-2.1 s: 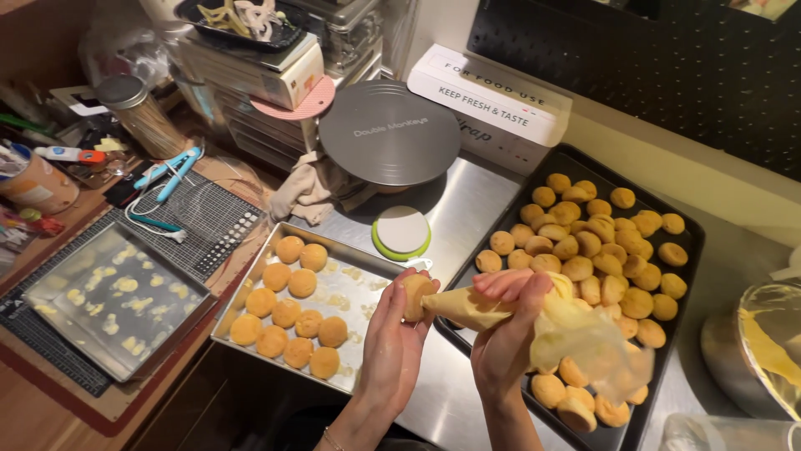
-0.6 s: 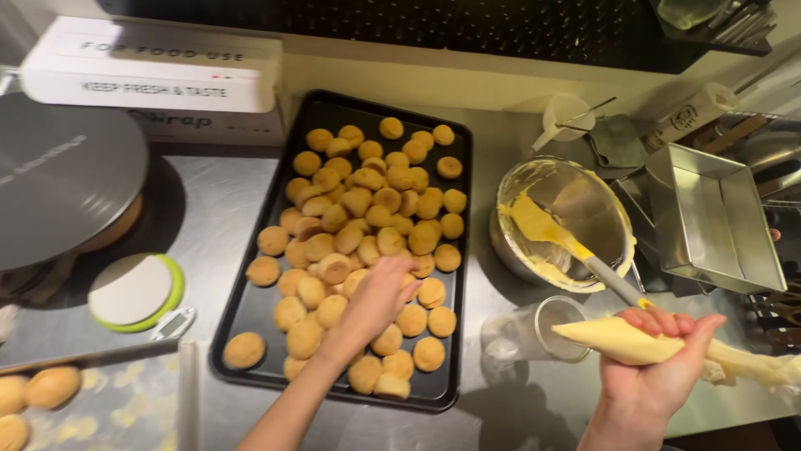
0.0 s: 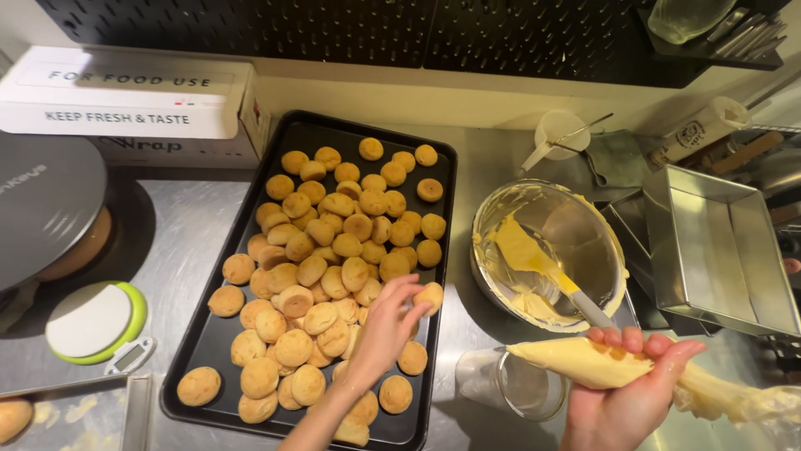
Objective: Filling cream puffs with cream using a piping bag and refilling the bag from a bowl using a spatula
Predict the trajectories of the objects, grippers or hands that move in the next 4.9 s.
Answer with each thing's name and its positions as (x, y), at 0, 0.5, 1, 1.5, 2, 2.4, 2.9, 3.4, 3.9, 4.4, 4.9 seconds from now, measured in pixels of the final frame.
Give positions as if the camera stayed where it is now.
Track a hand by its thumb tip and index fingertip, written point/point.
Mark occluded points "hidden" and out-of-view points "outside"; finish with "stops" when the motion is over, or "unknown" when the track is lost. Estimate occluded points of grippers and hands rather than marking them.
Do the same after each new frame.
piping bag with cream: (638, 370) (475, 393) outside outside (160, 427) outside (128, 423) (87, 443) outside (135, 386) (244, 381)
golden cream puff: (429, 298) (329, 374) (152, 443) outside outside outside outside outside outside outside outside
left hand: (427, 304)/(427, 294) (305, 385)/(322, 366) outside/(167, 425) outside/(109, 428) outside/(55, 434) outside/(23, 425) outside outside outside outside (68, 442)/outside
right hand: (705, 350)/(650, 354) (521, 401)/(463, 386) outside outside (133, 398)/(102, 440) outside (85, 417)/(84, 427) (50, 436)/(30, 449) (0, 417)/(17, 392) (101, 384)/(148, 320) (211, 367)/(216, 367)

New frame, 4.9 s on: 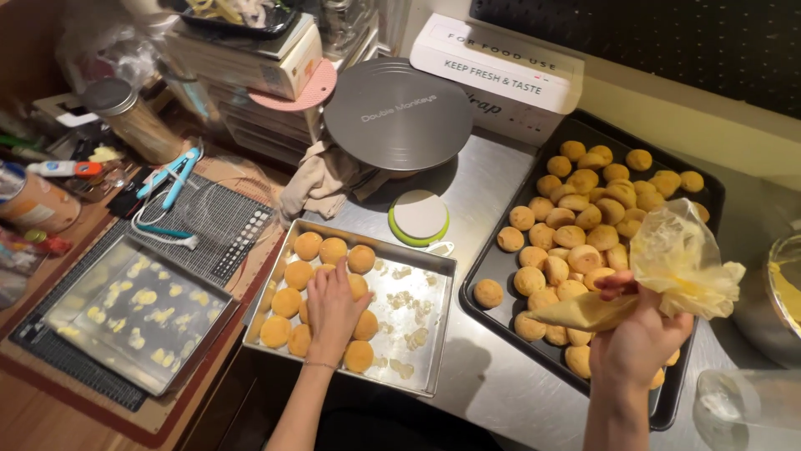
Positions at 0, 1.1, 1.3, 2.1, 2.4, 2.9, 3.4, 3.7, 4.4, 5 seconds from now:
piping bag with cream: (632, 291) outside outside outside outside (771, 395) outside (788, 400) stops
golden cream puff: (354, 286) (473, 308) (473, 308) hidden hidden hidden hidden hidden hidden hidden
steel mixing bowl: (773, 298) (773, 298) (773, 298) (773, 298) (773, 298) (773, 298) (773, 298) (773, 298) outside outside
yellow spatula with gray handle: (789, 296) (789, 296) (789, 296) (789, 296) (789, 296) (789, 296) (789, 296) (789, 296) outside outside
left hand: (374, 294)/(343, 258) outside outside outside outside (754, 336)/(758, 349) (732, 322)/(733, 351) (791, 225)/(760, 239) outside outside
right hand: (644, 267)/(642, 269) outside outside outside outside (769, 421)/(749, 406) outside outside outside outside

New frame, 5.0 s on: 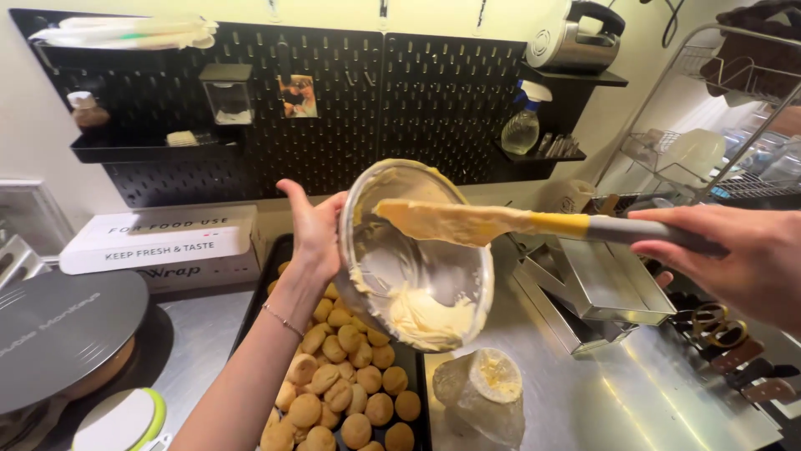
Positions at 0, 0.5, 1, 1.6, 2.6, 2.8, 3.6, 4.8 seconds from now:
steel mixing bowl: (416, 256) (476, 279) (516, 234) (491, 226) (491, 244) (510, 259) (556, 266) (537, 244)
yellow spatula with gray handle: (544, 223) (546, 261) (564, 165) (531, 132) (526, 315) (516, 207) (590, 170) (603, 228)
left hand: (284, 178)/(346, 215) (332, 160)/(390, 211) (384, 161)/(432, 208) (361, 169)/(415, 188) (391, 171)/(426, 213) (406, 179)/(438, 222) (442, 214)/(441, 242) (474, 208)/(435, 234)
right hand: (639, 250)/(628, 214) (629, 275)/(608, 246) (628, 189)/(650, 172) (608, 138)/(626, 99) (592, 309)/(539, 298) (592, 193)/(556, 179) (678, 184)/(682, 125) (684, 238)/(671, 198)

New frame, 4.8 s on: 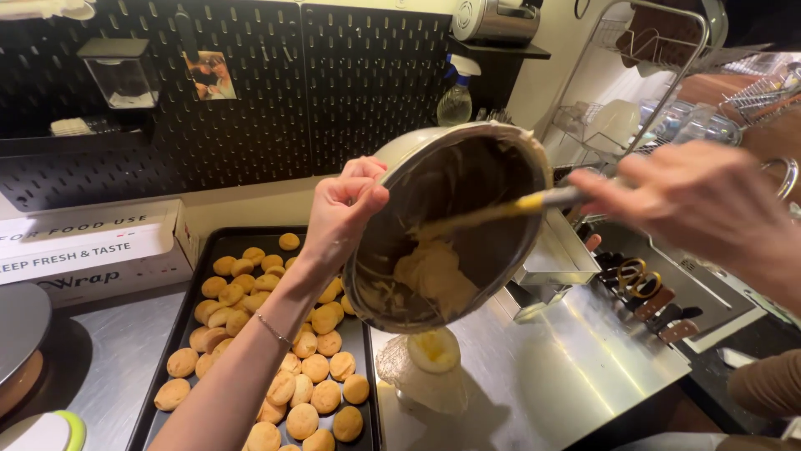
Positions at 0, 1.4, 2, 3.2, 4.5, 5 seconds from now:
steel mixing bowl: (444, 225) (466, 249) (453, 250) (475, 244) (451, 245) (467, 239)
yellow spatula with gray handle: (523, 204) (523, 287) (519, 338) (523, 288) (583, 409) (517, 340)
left hand: (388, 192)/(356, 222) (448, 246)/(396, 261) (423, 248)/(380, 270) (427, 271)/(397, 284) (409, 257)/(382, 284) (416, 274)/(393, 299)
right hand: (596, 209)/(582, 171) (574, 307)/(569, 292) (577, 370)/(567, 350) (576, 302)/(566, 286) outside/(644, 414) (572, 371)/(554, 364)

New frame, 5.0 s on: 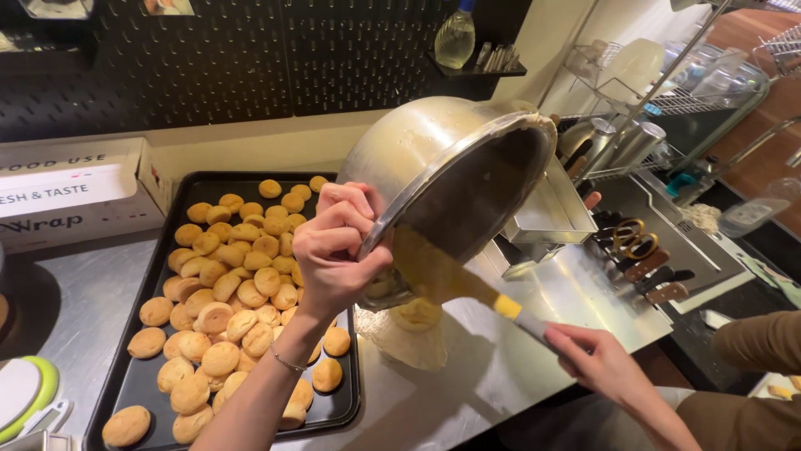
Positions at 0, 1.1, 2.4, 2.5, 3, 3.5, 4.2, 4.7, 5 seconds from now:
steel mixing bowl: (444, 200) (371, 134) (355, 153) (329, 153) (305, 152) (350, 152) (426, 117) (361, 114) (340, 132)
yellow spatula with gray handle: (498, 303) (446, 327) (503, 298) (527, 309) (444, 373) (563, 388) (526, 325) (457, 381) (489, 358)
left hand: (384, 238)/(355, 266) (225, 235)/(316, 232) (214, 232)/(303, 233) (184, 227)/(269, 227) (139, 224)/(215, 240) (180, 157)/(240, 197) (226, 123)/(285, 172) (196, 163)/(266, 151) (176, 181)/(239, 161)
right hand: (550, 336)/(533, 328) (481, 391)/(503, 361) (565, 350)/(519, 386) (566, 379)/(526, 383) (467, 424)/(484, 405) (603, 442)/(604, 417) (564, 380)/(560, 353) (487, 428)/(499, 404) unknown

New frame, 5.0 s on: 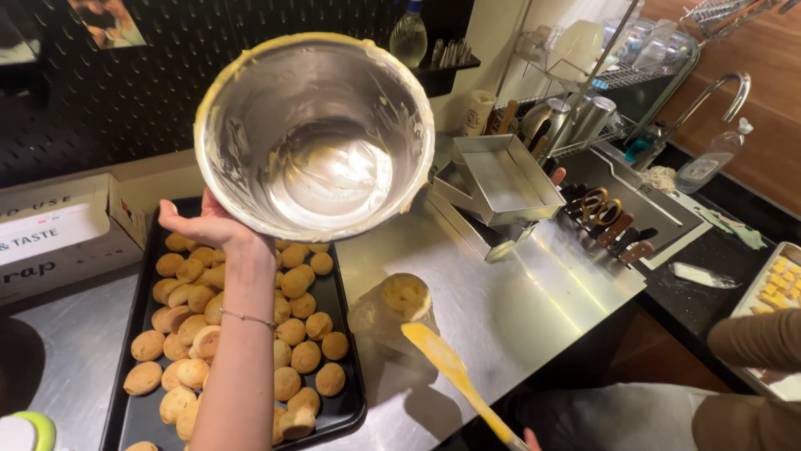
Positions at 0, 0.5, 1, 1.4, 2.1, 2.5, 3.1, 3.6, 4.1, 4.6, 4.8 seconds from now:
steel mixing bowl: (315, 138) (350, 165) (361, 150) (364, 142) (304, 126) (262, 109) (355, 163) (353, 135) (350, 191) (354, 235) (360, 204)
yellow spatula with gray handle: (485, 332) (541, 276) (469, 325) (423, 260) (466, 246) (510, 301) (497, 250) (465, 246) (484, 135) (451, 110) (478, 212)
left hand: (165, 203)/(222, 177) (203, 185)/(246, 183) (221, 185)/(263, 184) (203, 209)/(277, 226) (136, 228)/(233, 229) (76, 231)/(207, 228) (187, 250)/(295, 250) (118, 235)/(246, 242) (160, 117)/(215, 166) (263, 34)/(278, 128) (239, 29)/(268, 120)

